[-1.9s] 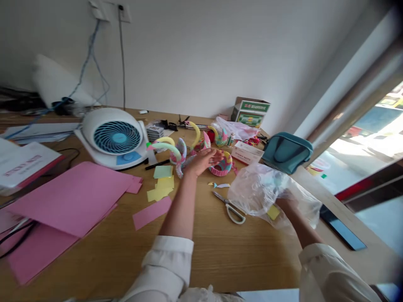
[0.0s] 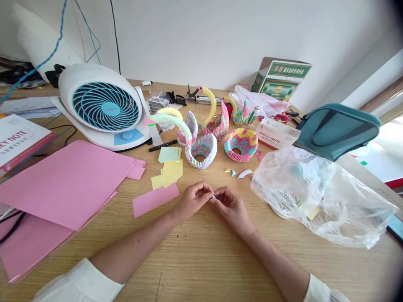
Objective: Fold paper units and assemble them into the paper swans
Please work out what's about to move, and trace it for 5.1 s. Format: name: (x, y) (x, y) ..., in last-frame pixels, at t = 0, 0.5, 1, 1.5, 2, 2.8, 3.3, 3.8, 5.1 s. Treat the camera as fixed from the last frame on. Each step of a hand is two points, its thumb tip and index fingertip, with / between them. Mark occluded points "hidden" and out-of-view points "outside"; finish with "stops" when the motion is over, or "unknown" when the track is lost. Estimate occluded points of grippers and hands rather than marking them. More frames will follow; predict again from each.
left hand: (215, 194)/(212, 195) (214, 196)/(211, 196) (215, 195)/(211, 196) (214, 197)/(213, 199) (215, 198)/(212, 199) (211, 199)/(210, 198) (210, 203)/(212, 204) (210, 203)/(212, 202) (215, 199)/(213, 197)

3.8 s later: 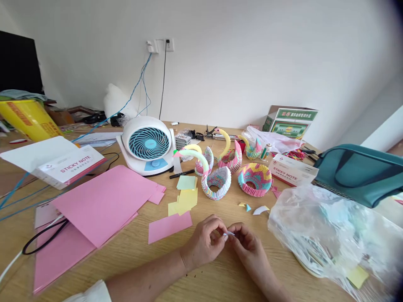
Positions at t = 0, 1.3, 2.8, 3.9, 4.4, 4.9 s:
left hand: (225, 237)/(228, 237) (230, 233)/(228, 231) (217, 223)/(223, 222) (225, 234)/(229, 238) (223, 235)/(225, 238) (224, 237)/(229, 233)
right hand: (229, 235)/(229, 236) (234, 229)/(233, 232) (237, 226)/(237, 227) (235, 234)/(230, 234) (261, 214)/(254, 211) (263, 211)/(258, 210)

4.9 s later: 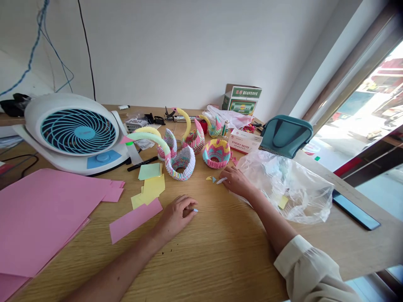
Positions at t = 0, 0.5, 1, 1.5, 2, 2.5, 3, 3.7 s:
strip of nested white paper units: (221, 180) (200, 200) (200, 205) (200, 207) (206, 194) (206, 189) (211, 190) (211, 190)
right hand: (224, 180)/(220, 180) (205, 200)/(198, 201) (199, 203)/(200, 206) (203, 205)/(203, 207) (206, 195)/(206, 196) (205, 196)/(203, 196) (198, 203)/(198, 205) (224, 200)/(220, 197)

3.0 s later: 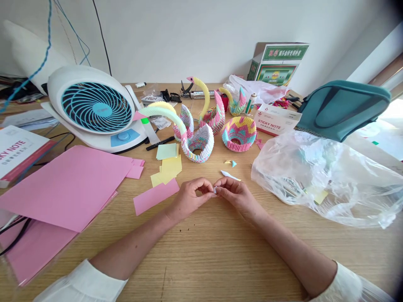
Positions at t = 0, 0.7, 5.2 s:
translucent white plastic bag: (324, 178) (324, 178) (312, 161)
left hand: (214, 194)/(212, 194) (211, 189)/(208, 189) (291, 175)/(301, 146)
right hand: (215, 188)/(215, 190) (246, 189)/(241, 185) (312, 156)/(311, 154)

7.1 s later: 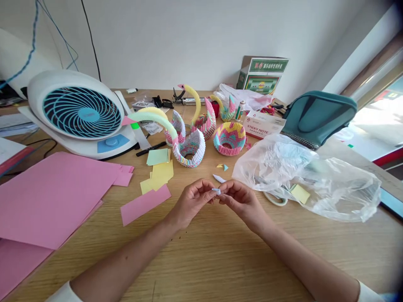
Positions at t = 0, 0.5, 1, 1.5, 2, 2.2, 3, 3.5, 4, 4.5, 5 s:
small white folded paper unit: (217, 191) (190, 168) (194, 175) (195, 177) (204, 187) (207, 191) (210, 193) stops
left hand: (219, 192)/(216, 195) (190, 167)/(187, 169) (196, 176)/(192, 176) (197, 178)/(194, 176) (204, 186)/(201, 184) (207, 190)/(205, 189) (214, 195)/(210, 191) (212, 196)/(215, 192) (209, 195)/(213, 190) (207, 195)/(212, 194) (209, 195)/(211, 196)
right hand: (219, 196)/(220, 195) (217, 198)/(212, 195) (211, 205)/(208, 207) (320, 183)/(313, 183) (245, 193)/(245, 195) (208, 194)/(207, 192) (215, 192)/(214, 195) (216, 191)/(214, 193) (216, 196)/(212, 194) stops

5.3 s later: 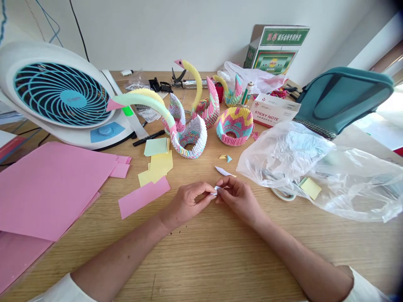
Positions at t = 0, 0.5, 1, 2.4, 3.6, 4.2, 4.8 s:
left hand: (213, 195)/(216, 196) (214, 193)/(215, 190) (208, 191)/(212, 192) (210, 191)/(211, 193) (208, 186)/(206, 189) (206, 183)/(207, 184) (200, 187)/(211, 179)
right hand: (216, 188)/(218, 187) (215, 188)/(217, 189) (215, 190)/(215, 192) (219, 190)/(216, 189) (215, 191)/(216, 191) (214, 196)/(213, 194) (213, 199)/(212, 195)

